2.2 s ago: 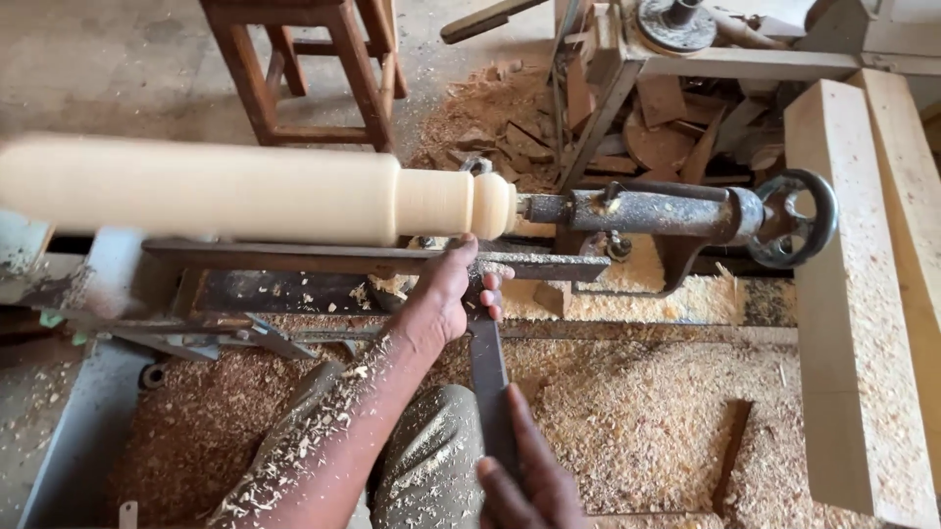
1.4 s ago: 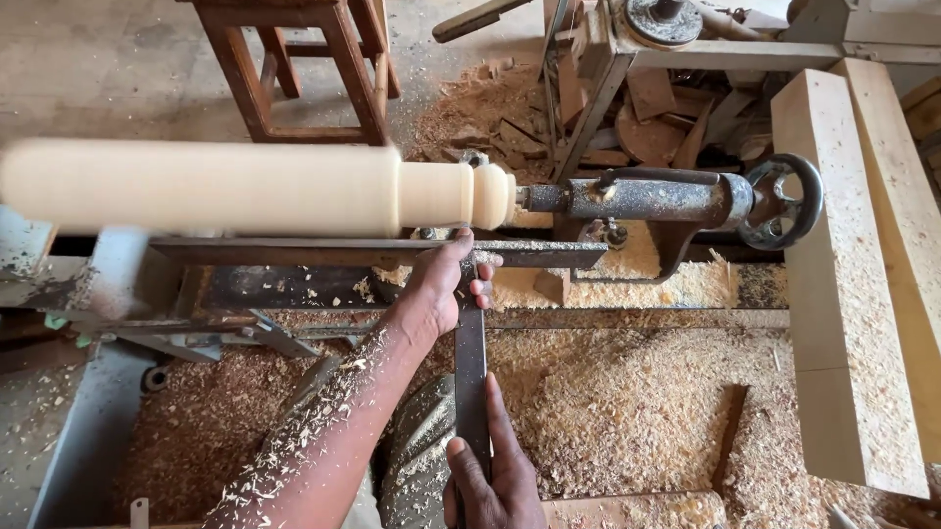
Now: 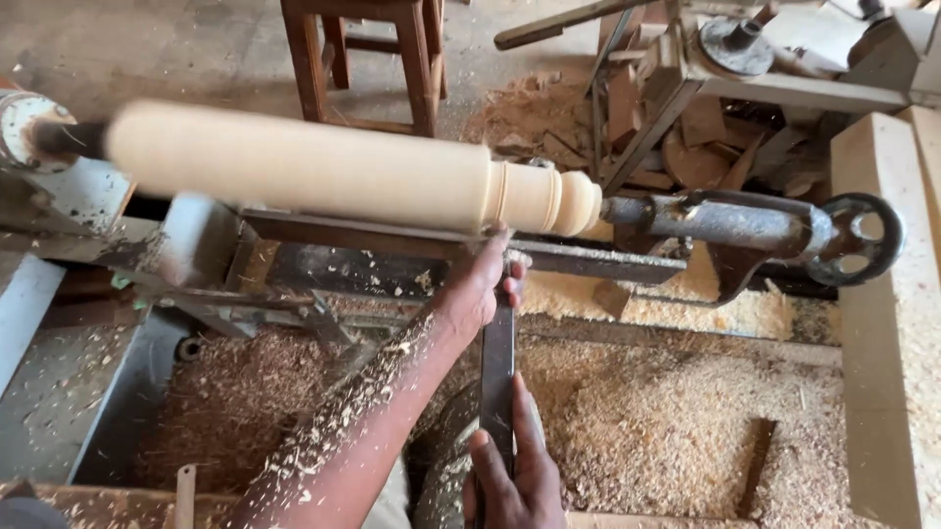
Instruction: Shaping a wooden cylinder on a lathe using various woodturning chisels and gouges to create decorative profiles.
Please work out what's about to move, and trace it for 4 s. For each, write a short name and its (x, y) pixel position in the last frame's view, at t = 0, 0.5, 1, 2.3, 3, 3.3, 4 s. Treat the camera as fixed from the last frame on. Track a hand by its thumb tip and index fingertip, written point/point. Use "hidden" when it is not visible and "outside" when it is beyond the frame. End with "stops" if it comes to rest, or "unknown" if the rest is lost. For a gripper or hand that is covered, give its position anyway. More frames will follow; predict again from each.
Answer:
long flat steel chisel: (497, 375) (525, 363) (507, 368) (544, 359) (511, 357) (508, 364) (539, 354)
left hand: (504, 224)/(509, 232) (487, 220)/(506, 236) (492, 221)/(499, 230) (482, 222)/(500, 231) (488, 218)/(498, 232) (495, 227)/(504, 231) (490, 227)/(503, 236)
right hand: (480, 432)/(518, 377) (521, 429)/(540, 372) (498, 429)/(524, 375) (555, 423)/(557, 365) (505, 420)/(529, 367) (504, 426)/(532, 368) (558, 433)/(560, 368)

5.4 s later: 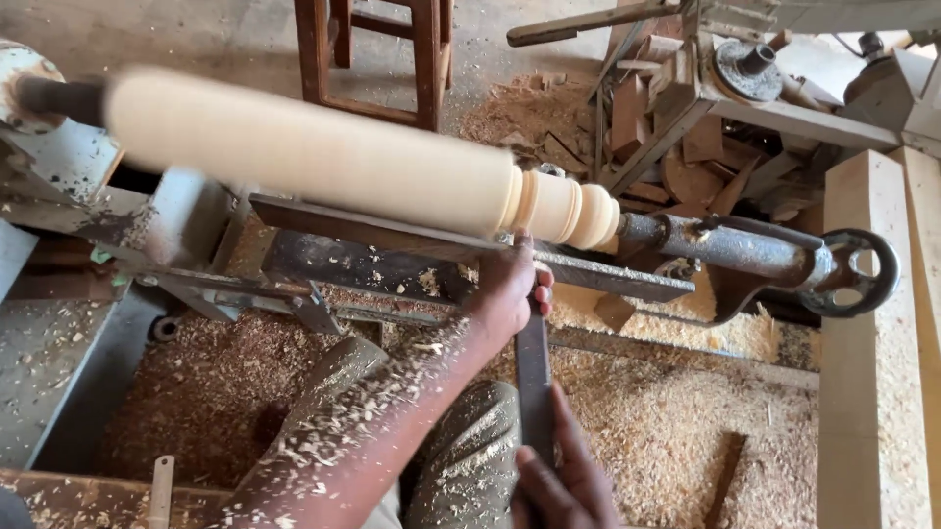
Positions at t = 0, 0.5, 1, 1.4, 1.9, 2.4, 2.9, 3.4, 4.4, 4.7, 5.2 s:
long flat steel chisel: (532, 370) (532, 369) (540, 356) (549, 361) (520, 363) (536, 374) (526, 366) (553, 359) (538, 358) (558, 371) (590, 448)
left hand: (526, 230)/(533, 253) (531, 235)/(533, 254) (528, 227)/(542, 246) (529, 226)/(535, 247) (530, 230)/(536, 244) (535, 240)/(541, 258) (534, 245)/(541, 261) (525, 232)/(535, 254) (531, 229)/(545, 249) (527, 228)/(540, 244) (530, 376)/(532, 379)
right hand: (520, 460)/(547, 390) (521, 450)/(552, 388) (541, 452)/(562, 393) (548, 447)/(568, 387) (504, 471)/(544, 393) (524, 460)/(557, 398) (514, 461)/(548, 404) (558, 449)/(574, 391) (527, 450)/(559, 397) (553, 455)/(564, 389) (572, 518)/(592, 486)

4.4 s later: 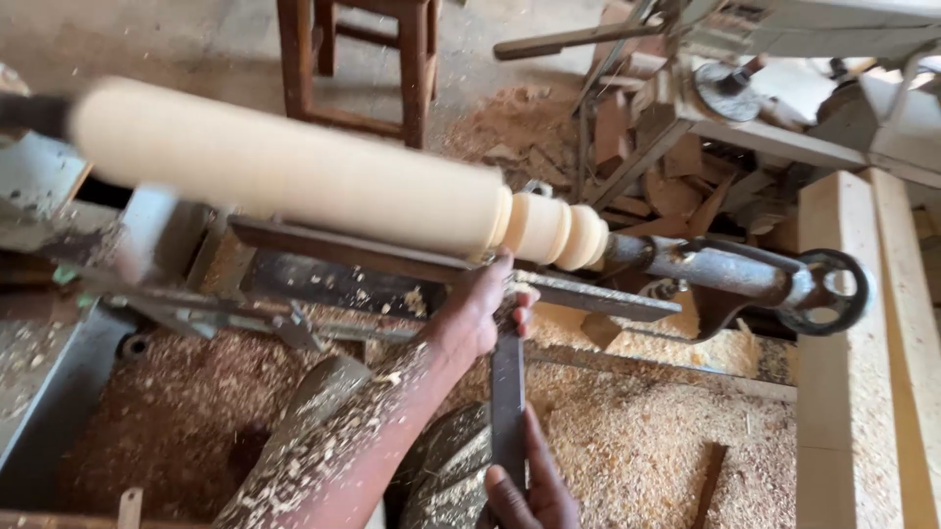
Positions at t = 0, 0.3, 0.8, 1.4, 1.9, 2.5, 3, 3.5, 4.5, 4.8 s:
long flat steel chisel: (507, 385) (523, 394) (551, 462) (541, 363) stops
left hand: (500, 250)/(514, 269) (496, 249)/(510, 264) (501, 399)/(503, 401) (369, 495)/(378, 471) (404, 507)/(419, 455) (392, 511)/(391, 474) outside/(459, 501) (471, 515)/(475, 486) (418, 520)/(420, 492) (424, 517)/(428, 489)
right hand: (499, 478)/(531, 420) (524, 484)/(535, 413) outside/(566, 508) (557, 469)/(561, 449) outside outside outside outside outside outside

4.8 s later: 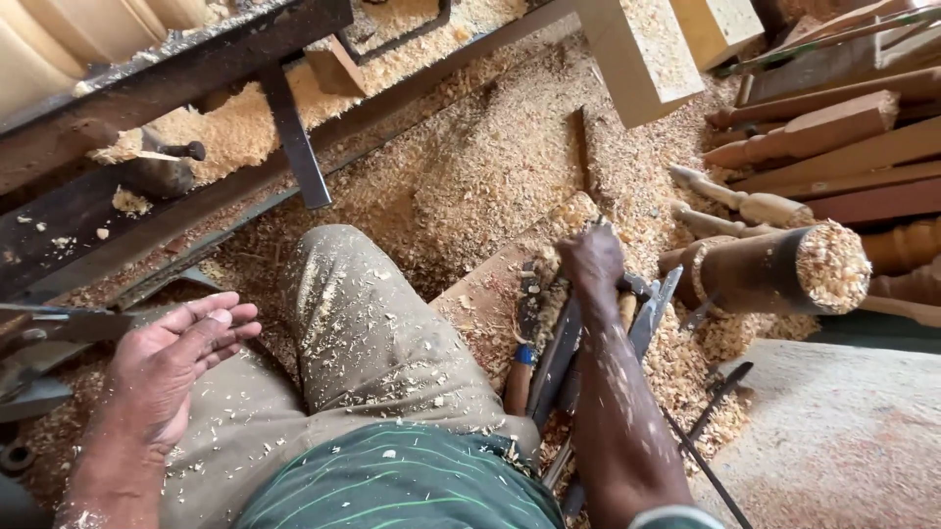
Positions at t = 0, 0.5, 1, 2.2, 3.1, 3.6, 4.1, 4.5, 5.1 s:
dark pointed steel chisel: (559, 350) (576, 309) (37, 177) (134, 127) (124, 136) (104, 146) (83, 140) (74, 128) (159, 107)
left hand: (223, 319)/(233, 300) (394, 306)/(391, 252) (208, 94)/(249, 119) (167, 17)/(215, 43) (147, 22)/(197, 43) (166, 27)/(208, 52) (161, 28)/(204, 45) (165, 28)/(201, 48) (159, 26)/(195, 34)
right hand: (581, 247)/(588, 255) (636, 226)/(642, 202) (308, 237)/(301, 152) (214, 201)/(241, 150) (207, 208)/(237, 158) (181, 218)/(222, 167) (178, 219)/(225, 167) (176, 208)/(220, 154) (258, 189)/(277, 145)

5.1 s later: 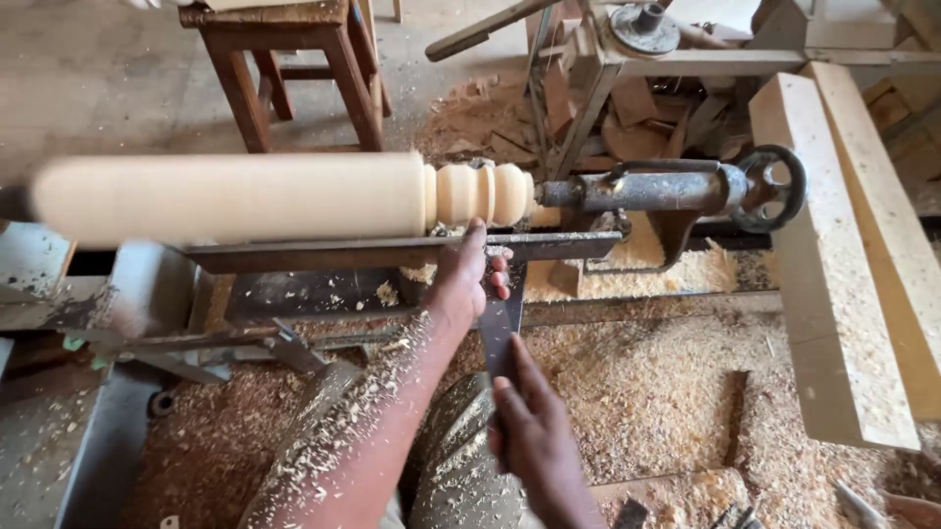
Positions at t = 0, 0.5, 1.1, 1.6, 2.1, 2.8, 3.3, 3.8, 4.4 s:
dark pointed steel chisel: (498, 335) (525, 339) (473, 336) (458, 341) (456, 338) (471, 333) (504, 335) (461, 340) (506, 324)
left hand: (469, 223)/(483, 229) (447, 228)/(477, 245) (463, 218)/(476, 234) (475, 227)/(488, 254) (475, 230)/(479, 232) (471, 220)/(480, 235) (447, 223)/(473, 242) (464, 222)/(472, 239) (449, 219)/(472, 232)
right hand: (500, 383)/(517, 343) (548, 370)/(540, 333) (468, 377)/(491, 337) (444, 373)/(477, 343) (441, 376)/(474, 337) (458, 365)/(484, 328) (512, 369)/(514, 329) (449, 381)/(478, 334) (527, 361)/(524, 320)

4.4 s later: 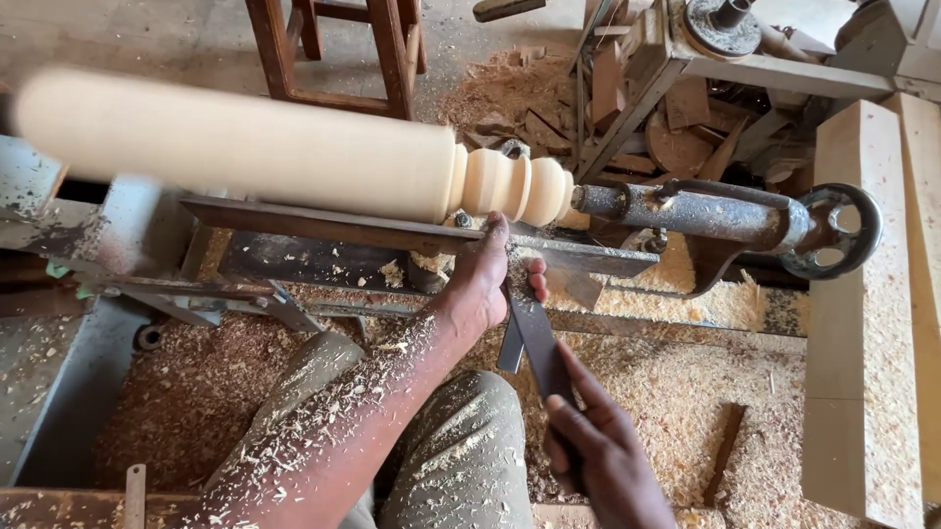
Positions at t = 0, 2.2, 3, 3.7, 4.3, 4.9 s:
wood-handled chisel with blue collar: hidden outside (479, 293) (521, 283) (518, 287) (487, 289)
left hand: (496, 215)/(516, 232) (568, 290)/(561, 248) (474, 230)/(490, 249) (500, 235)/(501, 246) (496, 238)/(495, 252) (479, 232)/(475, 236)
right hand: (558, 398)/(559, 346) outside (488, 320)/(501, 279) (541, 304)/(536, 270) (537, 308)/(533, 271) (489, 312)/(505, 277)

